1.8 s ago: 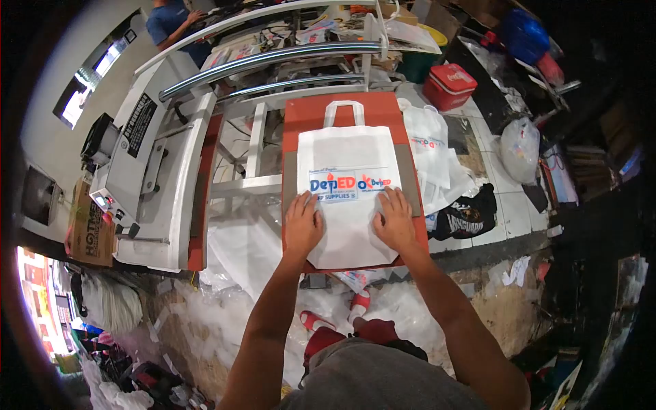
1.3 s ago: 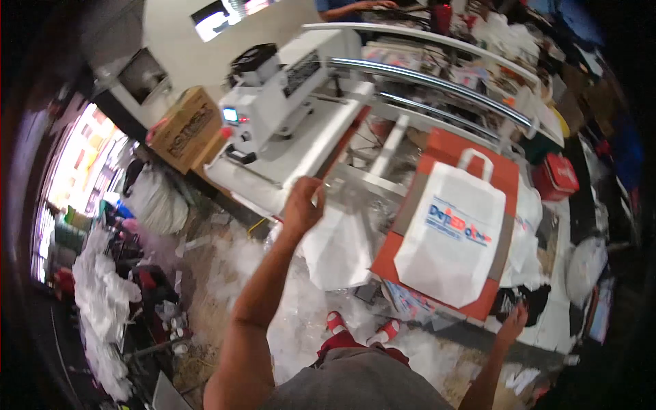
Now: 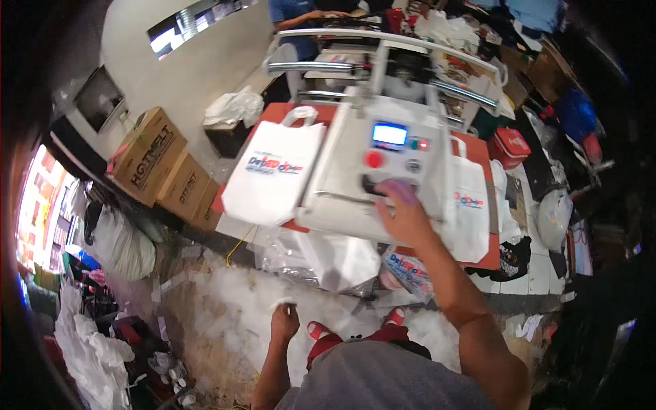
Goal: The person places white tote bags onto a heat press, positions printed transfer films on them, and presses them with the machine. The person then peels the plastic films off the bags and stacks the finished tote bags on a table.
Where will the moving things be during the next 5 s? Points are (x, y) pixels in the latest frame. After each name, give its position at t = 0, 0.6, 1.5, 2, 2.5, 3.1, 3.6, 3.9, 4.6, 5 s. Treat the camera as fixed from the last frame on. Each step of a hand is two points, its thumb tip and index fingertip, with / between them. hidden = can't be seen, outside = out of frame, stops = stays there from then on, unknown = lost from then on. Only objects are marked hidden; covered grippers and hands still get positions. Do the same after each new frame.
white heat press head: (384, 159) (450, 178) (446, 167) stops
clear plastic transfer film: (274, 165) (274, 165) (274, 165) (273, 167) (236, 159) (241, 162) (249, 162) (255, 146) hidden hidden
left hand: (293, 306)/(293, 306) (258, 336)/(258, 336) (266, 179)/(267, 176) (296, 173)/(295, 168) (208, 151)/(208, 155) (232, 159)/(231, 161) (249, 176)/(251, 168) (243, 131)/(247, 134) (229, 184)/(229, 179) (231, 185)/(231, 180)
right hand: (382, 197)/(386, 189) (439, 192)/(449, 195) (305, 191)/(316, 183) (295, 186)/(313, 177) (295, 186)/(311, 177) (295, 186)/(309, 178) (295, 186)/(309, 177) (295, 185)/(308, 178) (293, 193)/(304, 188) (290, 197)/(300, 195)

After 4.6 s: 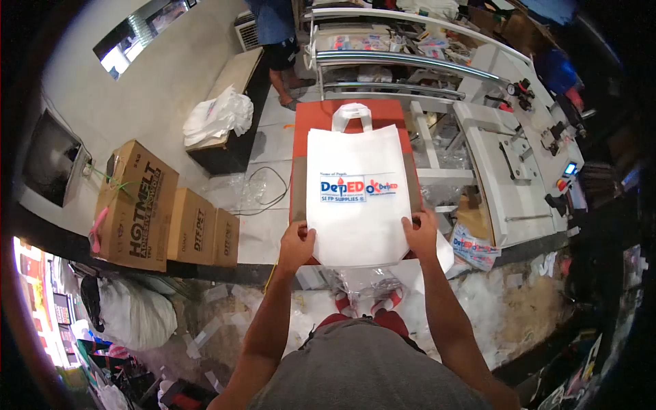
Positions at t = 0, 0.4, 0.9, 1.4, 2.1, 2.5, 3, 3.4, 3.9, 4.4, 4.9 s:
stack of printed white tote bags: (359, 193) (358, 195) (358, 194) (363, 199) (376, 206) (375, 206) (372, 207) (357, 208) (361, 197) (356, 196) (355, 199)
left hand: (311, 229)/(305, 221) (315, 230)/(308, 221) (314, 230)/(307, 223) (314, 222)/(308, 219) (314, 223)/(309, 218) (311, 224)/(302, 214) (341, 227)/(329, 212) (310, 229)/(302, 217) (297, 227)/(294, 223) (305, 219)/(300, 211) (309, 229)/(303, 223)
right hand: (405, 219)/(414, 211) (403, 225)/(415, 220) (406, 226)/(414, 225) (418, 227)/(425, 227) (444, 240)/(447, 237) (438, 238)/(445, 230) (426, 239)/(432, 231) (404, 228)/(411, 219) (419, 232)/(424, 211) (402, 218)/(410, 206) (401, 227)/(410, 221)

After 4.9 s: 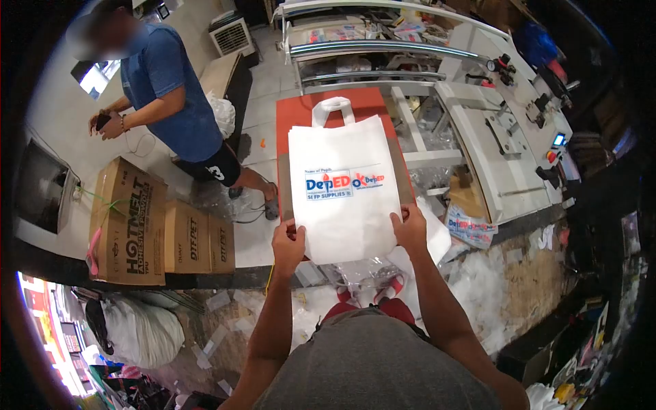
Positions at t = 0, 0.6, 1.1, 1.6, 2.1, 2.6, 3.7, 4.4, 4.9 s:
stack of printed white tote bags: (343, 190) (368, 191) (366, 189) (367, 188) (372, 197) (368, 206) (367, 213) (381, 179) (378, 216)
left hand: (301, 225)/(294, 219) (304, 221)/(298, 218) (322, 223)/(320, 220) (329, 218)/(323, 216) (330, 220)/(331, 220) (320, 226)/(316, 224) (270, 185)/(270, 169) (318, 217)/(312, 193) (326, 229)/(322, 211)
right hand: (392, 213)/(402, 206) (417, 212)/(421, 208) (417, 212)/(425, 204) (418, 212)/(426, 209) (426, 222)/(430, 220) (421, 236)/(424, 229) (429, 241)/(425, 235) (448, 229)/(436, 220) (422, 234)/(432, 225)

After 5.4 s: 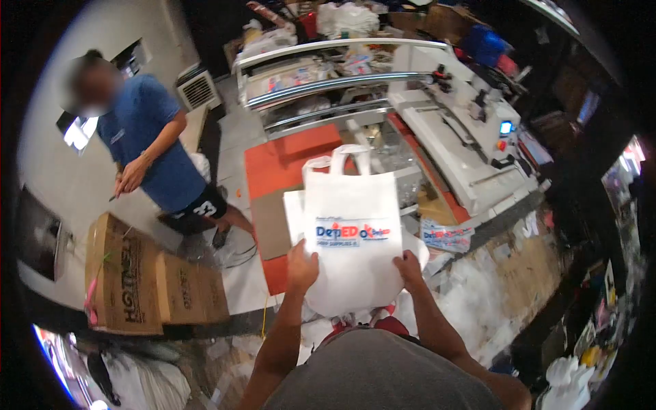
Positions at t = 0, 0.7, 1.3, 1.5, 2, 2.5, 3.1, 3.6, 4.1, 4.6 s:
stack of printed white tote bags: (353, 238) (352, 238) (350, 237) (342, 243) (364, 253) (480, 353) (545, 376) hidden hidden (574, 399)
left hand: (312, 251)/(301, 238) (314, 254)/(306, 256) (317, 255)/(312, 255) (305, 264)/(303, 263) (321, 281)/(308, 271) (471, 337)/(471, 322) (563, 347)/(559, 350) unknown
right hand: (394, 256)/(395, 254) (394, 256)/(397, 253) (393, 258)/(392, 255) (387, 254)/(391, 250) (409, 272)/(408, 264) (490, 368)/(486, 364) (541, 400)/(541, 396) unknown

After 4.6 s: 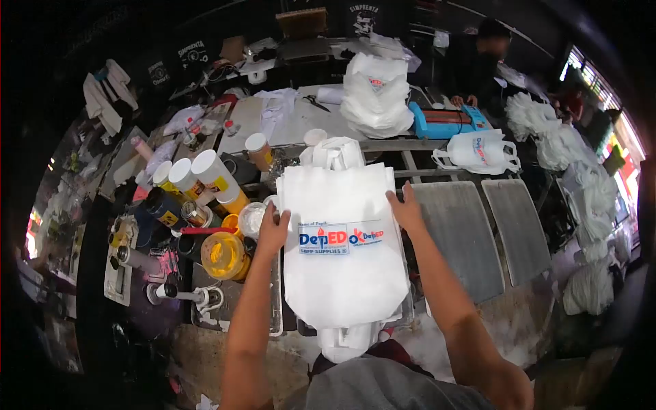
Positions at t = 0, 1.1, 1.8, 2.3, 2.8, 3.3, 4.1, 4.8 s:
left hand: (287, 208)/(272, 199) (536, 363)/(544, 350) (482, 357)/(480, 352) (529, 385)/(527, 383) (528, 386)/(526, 384) outside/(525, 408) (539, 395)/(538, 391) outside
right hand: (387, 192)/(408, 182) outside outside outside outside outside outside outside

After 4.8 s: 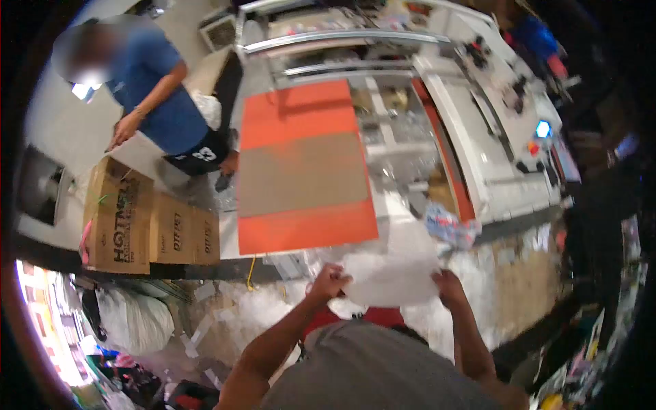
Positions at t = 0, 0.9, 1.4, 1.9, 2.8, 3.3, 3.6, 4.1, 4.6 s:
blank white tote bag: (394, 269) (382, 235) (393, 251) (307, 211) (296, 180) (300, 183) stops
left hand: (350, 276)/(341, 267) (325, 275)/(318, 268) (347, 279)/(339, 255) (203, 213)/(204, 188) (259, 226)/(253, 214) (256, 229)/(252, 219) (255, 230)/(251, 223) (255, 231)/(251, 223) (240, 265)/(232, 260)
right hand: (432, 277)/(434, 270) (405, 238)/(408, 237) (443, 250)/(441, 230) (409, 143)/(409, 154) (347, 195)/(344, 187) (350, 203)/(352, 193) (350, 203)/(352, 194) (350, 204)/(351, 195) (436, 238)/(437, 238)

